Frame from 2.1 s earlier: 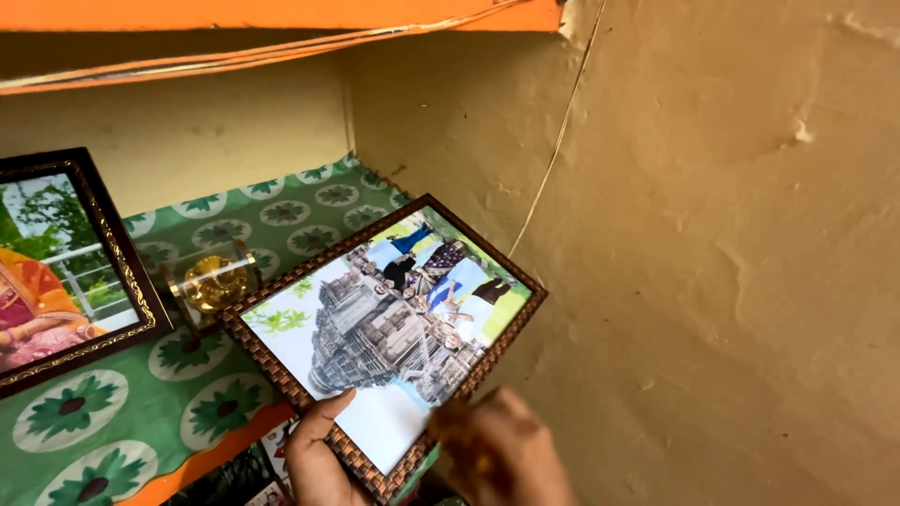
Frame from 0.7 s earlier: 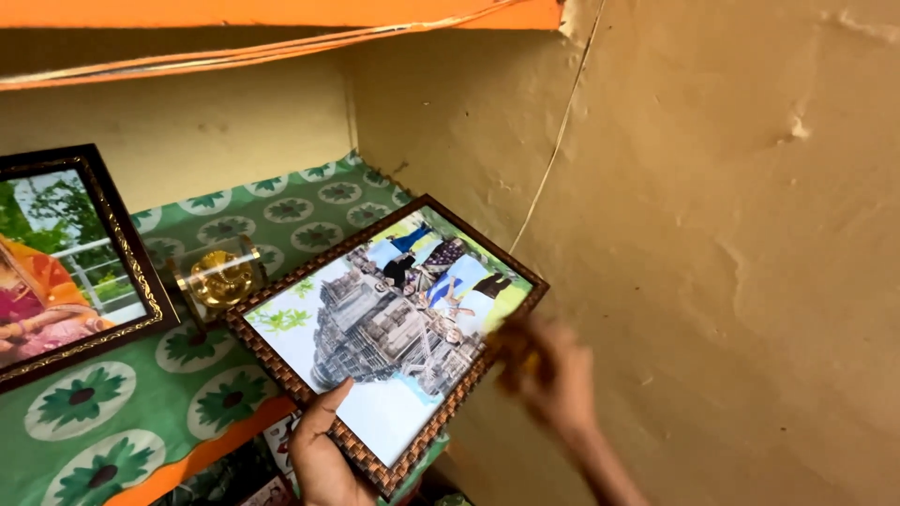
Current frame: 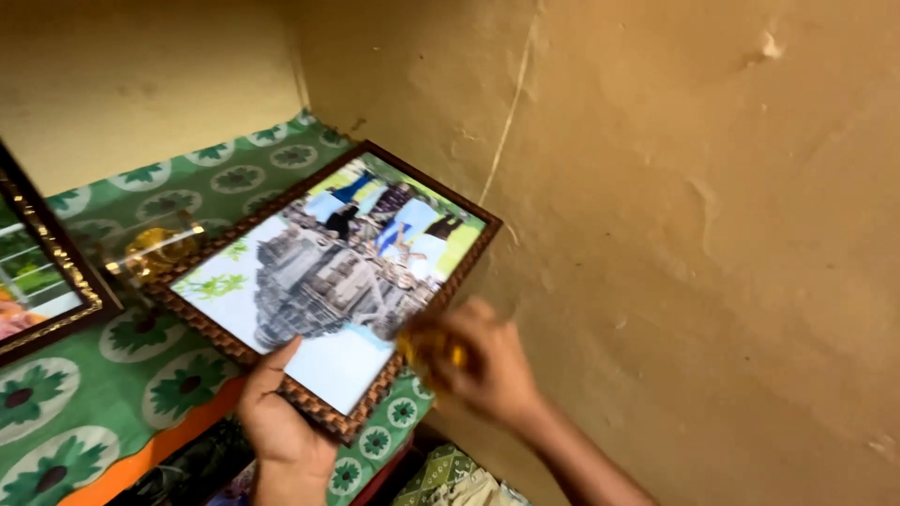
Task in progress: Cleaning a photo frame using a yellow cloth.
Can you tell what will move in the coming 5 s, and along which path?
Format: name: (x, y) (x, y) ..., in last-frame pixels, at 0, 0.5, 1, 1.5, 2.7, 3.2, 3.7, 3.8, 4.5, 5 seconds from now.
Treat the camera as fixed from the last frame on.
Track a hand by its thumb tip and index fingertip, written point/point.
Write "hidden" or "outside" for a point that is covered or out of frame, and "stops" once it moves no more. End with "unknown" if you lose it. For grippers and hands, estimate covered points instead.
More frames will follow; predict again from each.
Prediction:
brown woven-border photo frame: (335, 273) (321, 275) (337, 264) (341, 262) (383, 263) (373, 289) (379, 310) (378, 312) (385, 308) (391, 322)
yellow cloth: (433, 351) (448, 314) (461, 309) (472, 306) (480, 323) (491, 356) (475, 408) (403, 465) (550, 351) (534, 367)
left hand: (285, 343)/(310, 328) (280, 342)/(287, 303) (304, 336)/(315, 296) (296, 335)/(318, 310) (329, 320)/(353, 312) (319, 348)/(349, 337) (320, 363)/(353, 344) (320, 364)/(354, 343) (330, 368)/(356, 346) (330, 383)/(353, 345)
right hand: (434, 349)/(417, 320) (454, 321)/(442, 290) (451, 322)/(446, 291) (457, 322)/(449, 293) (475, 322)/(479, 298) (479, 370)/(473, 350) (464, 411)/(452, 388) (412, 452)/(400, 427) (537, 350)/(537, 340) (531, 381)/(525, 362)

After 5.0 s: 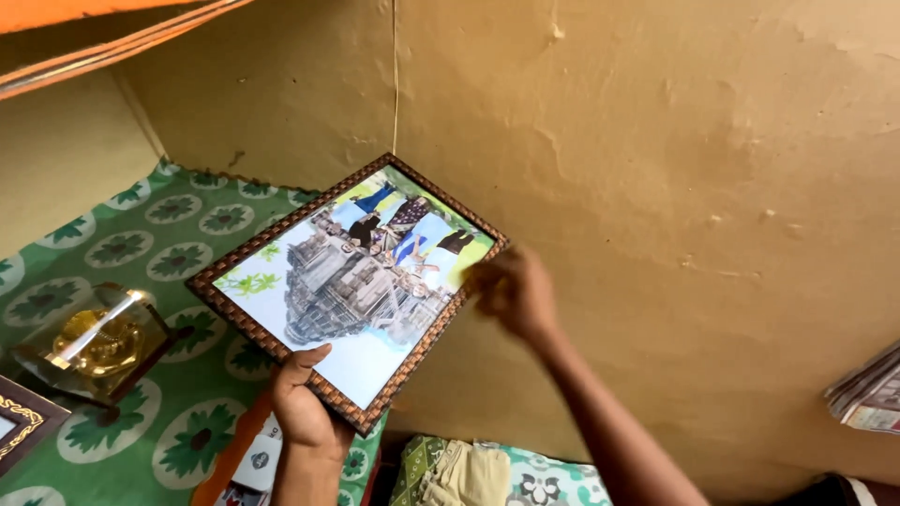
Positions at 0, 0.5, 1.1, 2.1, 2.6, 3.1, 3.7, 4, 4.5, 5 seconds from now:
brown woven-border photo frame: (356, 282) (362, 287) (366, 286) (381, 296) (392, 298) (397, 302) (405, 313) (423, 314) (409, 317) (395, 325)
yellow cloth: (478, 278) (515, 243) (483, 279) (518, 265) (386, 378) (339, 310) (434, 222) (357, 247) (334, 261) (432, 219)
left hand: (323, 346)/(328, 316) (313, 353)/(321, 338) (328, 344)/(339, 335) (333, 345)/(345, 337) (321, 332)/(361, 330) (321, 334)/(337, 319) (335, 344)/(337, 346) (349, 338)/(356, 330) (333, 346)/(344, 336) (317, 358)/(323, 345)
right hand: (479, 290)/(470, 277) (518, 258)/(500, 242) (496, 307)/(465, 292) (508, 284)/(499, 270) (382, 395)/(362, 372) (335, 318)/(319, 293) (422, 219)/(425, 205) (352, 249)/(355, 228) (338, 278)/(330, 256) (438, 222)/(434, 209)

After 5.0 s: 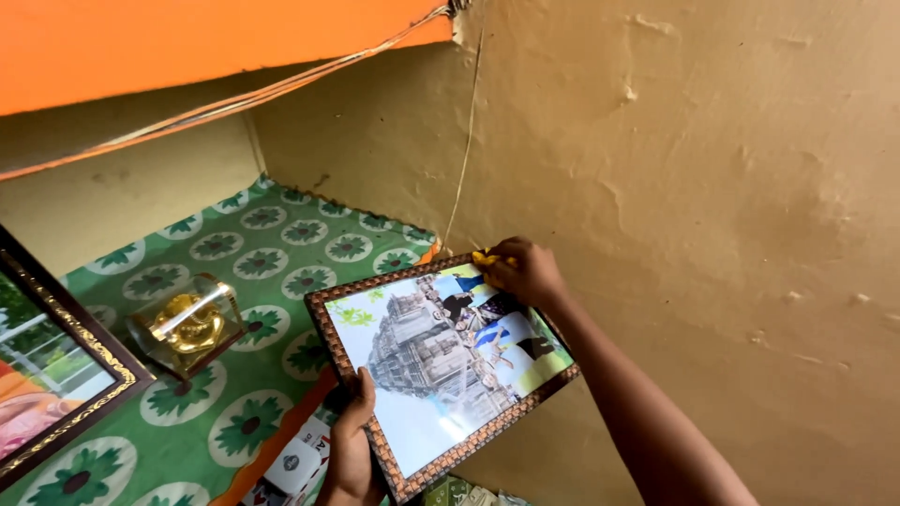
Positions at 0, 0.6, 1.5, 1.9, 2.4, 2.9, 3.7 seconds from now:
brown woven-border photo frame: (442, 361) (427, 339) (456, 356) (461, 356) (464, 359) (448, 361) (451, 370)
yellow cloth: (491, 261) (474, 336) (409, 293) (416, 290) (423, 293) (395, 418) (485, 263)
left hand: (364, 382)/(371, 369) (360, 364)/(369, 348) (383, 380)/(394, 362) (390, 368)/(404, 360) (383, 365)/(393, 376) (351, 376)/(408, 387) (363, 383)/(369, 370)
right hand: (496, 265)/(493, 252) (482, 351)/(474, 329) (417, 309)/(411, 278) (424, 301)/(421, 275) (427, 309)/(416, 284) (427, 451)/(395, 429) (495, 279)/(488, 259)

